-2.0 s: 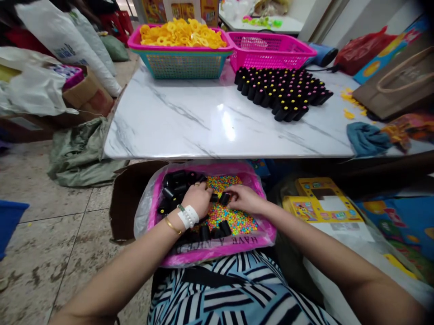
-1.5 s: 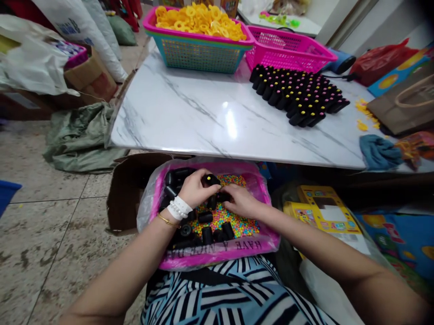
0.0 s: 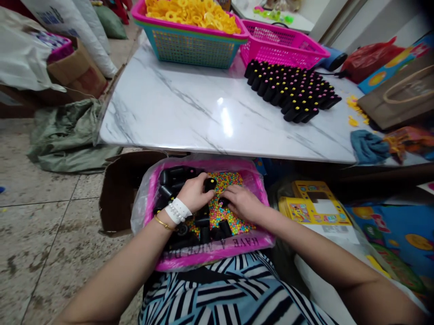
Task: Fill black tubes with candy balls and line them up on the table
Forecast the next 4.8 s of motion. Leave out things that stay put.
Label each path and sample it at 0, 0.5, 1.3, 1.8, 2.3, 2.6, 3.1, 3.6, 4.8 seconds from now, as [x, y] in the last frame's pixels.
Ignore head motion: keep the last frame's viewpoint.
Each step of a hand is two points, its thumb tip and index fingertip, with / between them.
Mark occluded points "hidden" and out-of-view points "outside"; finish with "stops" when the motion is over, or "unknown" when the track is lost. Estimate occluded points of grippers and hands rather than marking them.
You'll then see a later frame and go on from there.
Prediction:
black tube with pink tip: [224, 201] [274, 146] [276, 128] stops
black tube with yellow tip: [210, 184] [219, 186] [233, 187] [231, 200] [243, 190] [280, 173] [289, 155] [294, 127] [294, 127]
black tube with yellow tip: hidden hidden hidden [204, 213] [214, 194] [215, 194] [211, 194] [218, 186] [236, 198]
left hand: [213, 191]/[212, 180] [219, 194]/[224, 184] [216, 200]/[223, 196] [201, 210]/[212, 211] [214, 200]/[221, 191] [213, 200]/[222, 193] [213, 198]/[216, 189] [220, 195]/[217, 183] [215, 228]/[219, 218]
right hand: [229, 202]/[222, 199] [266, 156]/[271, 146] [234, 192]/[227, 182] [231, 208]/[224, 198] [245, 198]/[240, 185] [272, 182]/[270, 168] [281, 163]/[285, 151] [259, 176]/[259, 161] [237, 206]/[232, 195]

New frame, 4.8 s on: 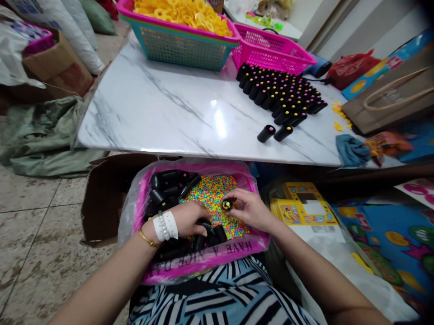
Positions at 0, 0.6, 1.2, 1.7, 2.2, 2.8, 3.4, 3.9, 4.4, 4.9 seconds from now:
black tube with yellow tip: [228, 204] [231, 198] [237, 201] [281, 141] stops
black tube with yellow tip: [205, 225] [204, 219] [205, 218] [214, 204] [216, 205] [216, 222] [236, 207] [239, 199] [240, 201] [302, 158]
black tube with pink tip: hidden hidden hidden hidden [192, 185] [196, 185] [208, 195] [209, 199] [210, 202] [214, 201]
left hand: [206, 235]/[211, 224] [207, 229]/[211, 218] [204, 225]/[213, 217] [213, 213]/[218, 204] [213, 212]/[211, 202] [199, 195]/[203, 189] [208, 202]/[207, 190] [207, 206]/[209, 196] [207, 207]/[211, 198] [208, 205]/[214, 197]
right hand: [229, 211]/[224, 201] [237, 202]/[228, 196] [238, 205]/[237, 193] [279, 154]/[286, 148] [216, 209]/[211, 196] [216, 228]/[206, 218] [241, 210]/[233, 202] [245, 202]/[234, 194] [238, 209]/[239, 196] [293, 164]/[301, 154]

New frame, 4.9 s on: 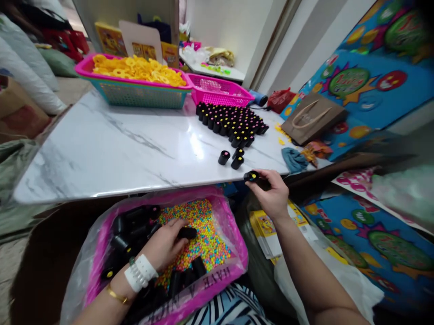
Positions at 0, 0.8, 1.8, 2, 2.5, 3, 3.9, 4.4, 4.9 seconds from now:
black tube with yellow tip: [252, 177] [247, 162] stops
black tube with pink tip: [187, 233] [193, 232] [187, 243] [194, 240] [191, 238] [196, 225] [208, 222] [213, 216] [225, 210]
left hand: [183, 239]/[190, 228] [189, 243]/[192, 223] [194, 247]/[197, 224] [196, 253]/[198, 229] [193, 244]/[195, 213] [178, 245]/[176, 241] [180, 249]/[186, 241] [181, 249]/[186, 240] [178, 225]/[177, 220]
right hand: [249, 183]/[252, 173] [195, 239]/[190, 221] [189, 252]/[188, 232] [185, 253]/[184, 243] [193, 249]/[185, 234] [201, 229]/[197, 227] [216, 224]/[210, 214] [221, 220]/[213, 213] [225, 216]/[229, 204]

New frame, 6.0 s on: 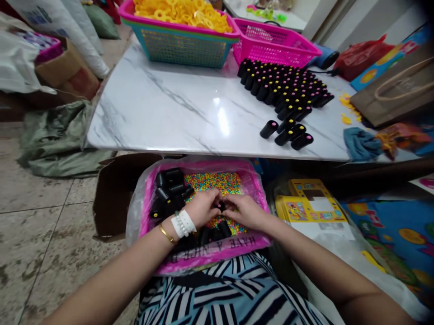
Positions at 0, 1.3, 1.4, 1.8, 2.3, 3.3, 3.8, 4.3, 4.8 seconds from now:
black tube with yellow tip: [296, 133] [296, 133] [296, 133] [296, 133] [301, 123] hidden hidden hidden hidden
black tube with pink tip: [221, 205] [244, 188] [260, 168] [264, 135] [265, 132] hidden hidden hidden hidden
bunch of black tubes: hidden hidden hidden [285, 128] [287, 127] [334, 109] [323, 103] [322, 105] [321, 98]
left hand: [217, 211]/[221, 204] [207, 187]/[206, 186] [208, 187]/[207, 187] [234, 168]/[232, 151] [272, 148]/[277, 112] [326, 131]/[316, 110] [319, 119]/[317, 101] [315, 138]/[314, 134] [298, 141]/[297, 141]
right hand: [223, 212]/[219, 208] [245, 193]/[247, 181] [257, 176]/[264, 165] [271, 146]/[284, 140] [283, 152]/[297, 116] [327, 123]/[331, 98] [322, 112]/[343, 89] [332, 113]/[354, 89] [309, 112]/[317, 107]

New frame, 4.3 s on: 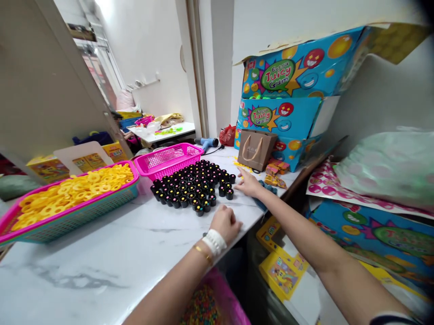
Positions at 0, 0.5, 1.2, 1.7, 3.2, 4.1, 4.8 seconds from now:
black tube with pink tip: hidden hidden hidden hidden outside [205, 255] [202, 242]
left hand: [236, 223]/[232, 223] [221, 248]/[220, 248] [224, 296]/[224, 295] outside outside outside outside
right hand: [236, 188]/[235, 170] [221, 198]/[224, 191] [229, 215]/[231, 210] outside outside [206, 265]/[206, 249] outside

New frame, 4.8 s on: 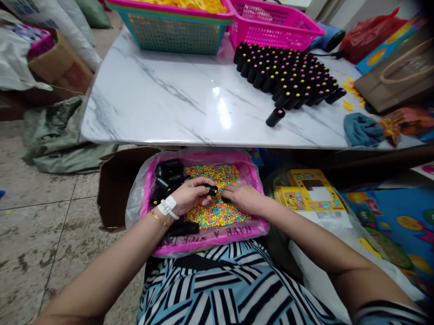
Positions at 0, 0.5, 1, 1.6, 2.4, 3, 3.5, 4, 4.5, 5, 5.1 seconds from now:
black tube with pink tip: [225, 199] [222, 202] [224, 202] [226, 203] [253, 169] [293, 114] stops
black tube with yellow tip: [210, 189] [203, 186] [203, 187] [208, 189] [207, 189] [218, 191] [228, 198] [230, 208] [240, 191] [243, 189] [245, 187]
left hand: [214, 190]/[213, 186] [209, 179]/[210, 185] [207, 174]/[210, 189] [212, 178]/[210, 191] [217, 194]/[216, 188] [223, 203]/[220, 187] [218, 207]/[217, 194] [210, 204]/[212, 198] [199, 184]/[194, 177] [196, 185]/[192, 181] [195, 185]/[192, 182]
right hand: [228, 198]/[223, 197] [222, 208]/[215, 197] [229, 201]/[214, 200] [227, 206]/[220, 202] [255, 176]/[253, 162] [239, 182]/[235, 170] [230, 203]/[225, 194] [233, 213]/[229, 208] [245, 197]/[240, 186] [249, 191]/[241, 184] [251, 191]/[242, 183]

